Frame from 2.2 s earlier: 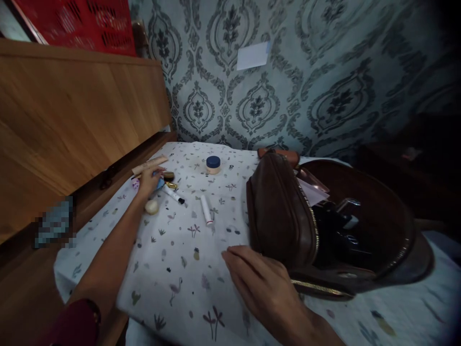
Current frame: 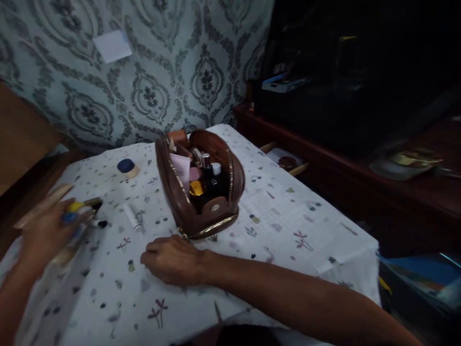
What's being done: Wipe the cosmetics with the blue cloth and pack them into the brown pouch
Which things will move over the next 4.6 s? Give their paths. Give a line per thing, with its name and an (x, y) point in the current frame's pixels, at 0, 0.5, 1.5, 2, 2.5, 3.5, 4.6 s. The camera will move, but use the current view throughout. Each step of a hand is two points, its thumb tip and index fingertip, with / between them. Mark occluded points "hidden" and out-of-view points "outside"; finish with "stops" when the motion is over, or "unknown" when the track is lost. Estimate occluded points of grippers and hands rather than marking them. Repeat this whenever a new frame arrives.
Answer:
blue cloth: hidden (80, 233) (91, 249) (129, 233) (110, 234) (119, 237) hidden
small jar with yellow lid: hidden (90, 223) (120, 238) (123, 238) (125, 239) (134, 219) (137, 218)
right hand: (152, 265)/(147, 266) (146, 262)/(146, 267) (128, 247)/(124, 232) (132, 244)/(129, 241) (126, 248)/(120, 230) (119, 227)/(135, 218) (137, 226)/(132, 212)

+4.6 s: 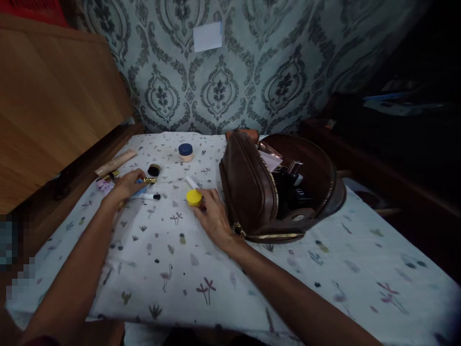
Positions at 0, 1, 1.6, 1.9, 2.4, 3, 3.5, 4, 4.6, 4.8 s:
blue cloth: hidden (163, 209) (169, 220) (176, 223) (172, 219) (159, 212) (175, 222) (167, 220) stops
shiny gold cosmetic tube: hidden (181, 201) (187, 214) (186, 216) (184, 216) (181, 211) (188, 216) (180, 219) stops
right hand: (195, 206)/(193, 192) (192, 208)/(187, 201) (183, 218)/(184, 212) (180, 220)/(182, 214) (186, 218)/(182, 217) (187, 215)/(184, 210) (184, 218)/(181, 213) (181, 221)/(178, 217) (183, 216)/(181, 207) (181, 217)/(184, 213)

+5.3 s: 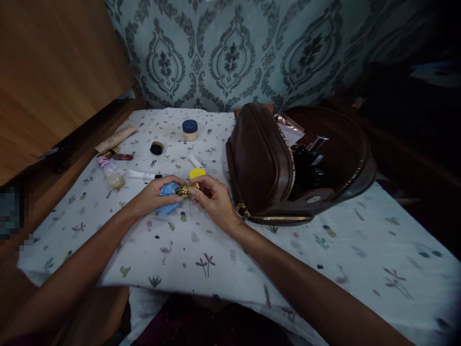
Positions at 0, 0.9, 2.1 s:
blue cloth: (169, 197) (165, 199) (174, 212)
shiny gold cosmetic tube: (187, 190) (183, 194) (262, 195)
left hand: (184, 195)/(184, 187) (179, 200)/(180, 192) (185, 178)/(205, 176)
right hand: (187, 188)/(189, 185) (185, 190)/(187, 188) (287, 208)/(268, 204)

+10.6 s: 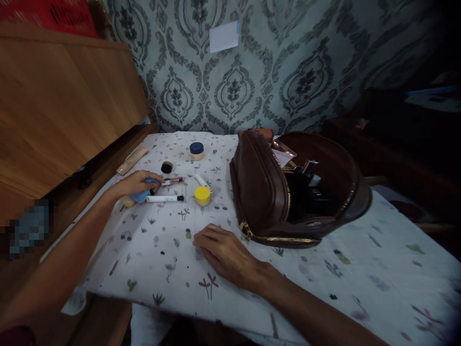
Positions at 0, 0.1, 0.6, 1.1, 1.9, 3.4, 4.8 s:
blue cloth: hidden (144, 193) (154, 192) (166, 192) (162, 234) (163, 252) (179, 236)
red lip gloss tube: hidden (172, 181) (175, 182) (185, 187) (184, 228) (184, 231) (193, 234)
right hand: (200, 247)/(195, 252) (200, 247)/(195, 252) (186, 238)/(183, 241) (178, 216)/(175, 204) (189, 236)/(187, 224) (191, 237)/(190, 234) (190, 241)/(184, 223)

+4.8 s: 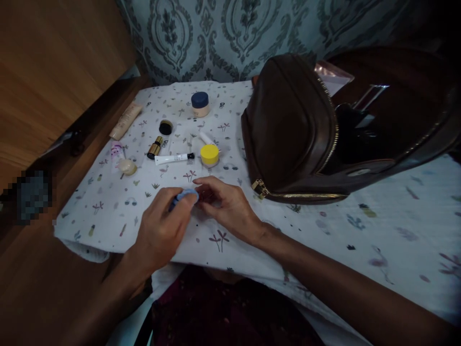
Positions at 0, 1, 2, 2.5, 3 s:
blue cloth: (185, 197) (174, 197) (168, 201) (164, 200) (161, 207)
red lip gloss tube: (202, 194) (193, 197) (188, 200) stops
left hand: (184, 204)/(194, 196) (173, 203)/(183, 196) (170, 206)/(179, 199) (168, 207)/(176, 199) (164, 207)/(171, 201)
right hand: (198, 202)/(190, 184) (198, 202)/(186, 190) (195, 204)/(189, 196) (194, 207)/(190, 194) (194, 207)/(190, 203)

